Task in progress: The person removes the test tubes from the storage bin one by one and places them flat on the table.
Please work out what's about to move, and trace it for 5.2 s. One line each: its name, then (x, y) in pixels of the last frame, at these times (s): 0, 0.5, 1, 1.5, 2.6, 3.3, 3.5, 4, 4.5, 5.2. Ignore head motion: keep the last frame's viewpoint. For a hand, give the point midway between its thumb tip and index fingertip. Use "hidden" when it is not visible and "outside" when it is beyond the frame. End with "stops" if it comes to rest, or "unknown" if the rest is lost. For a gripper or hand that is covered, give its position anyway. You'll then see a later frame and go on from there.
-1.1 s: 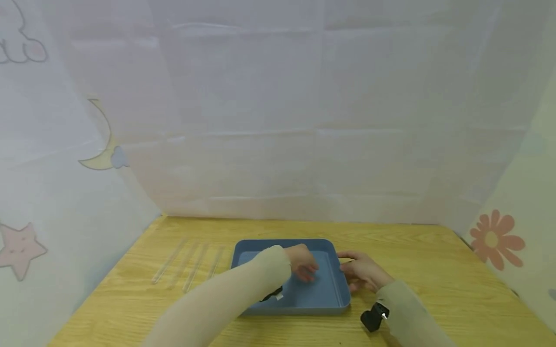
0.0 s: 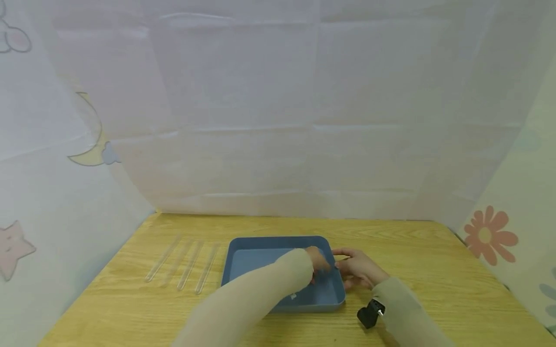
clear glass test tube: hidden (316, 282) (307, 267) (291, 265) (257, 270) (228, 274) (219, 273) (199, 271) (183, 269) (164, 271)
left hand: (332, 271) (327, 268) (320, 258) (304, 253) (269, 256) (238, 258) (229, 257) (209, 256) (193, 254) (174, 256)

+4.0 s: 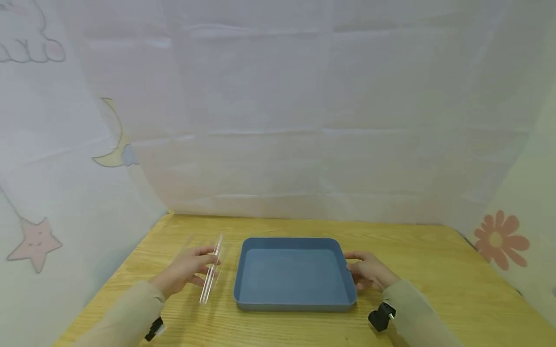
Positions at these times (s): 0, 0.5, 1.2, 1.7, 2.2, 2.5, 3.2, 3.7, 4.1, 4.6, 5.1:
clear glass test tube: (212, 269) (197, 267) (179, 268) (172, 268) (163, 265) (160, 262) (158, 255) hidden hidden hidden hidden
left hand: (222, 255) (206, 253) (188, 254) (182, 254) (175, 249) (172, 247) (171, 243) stops

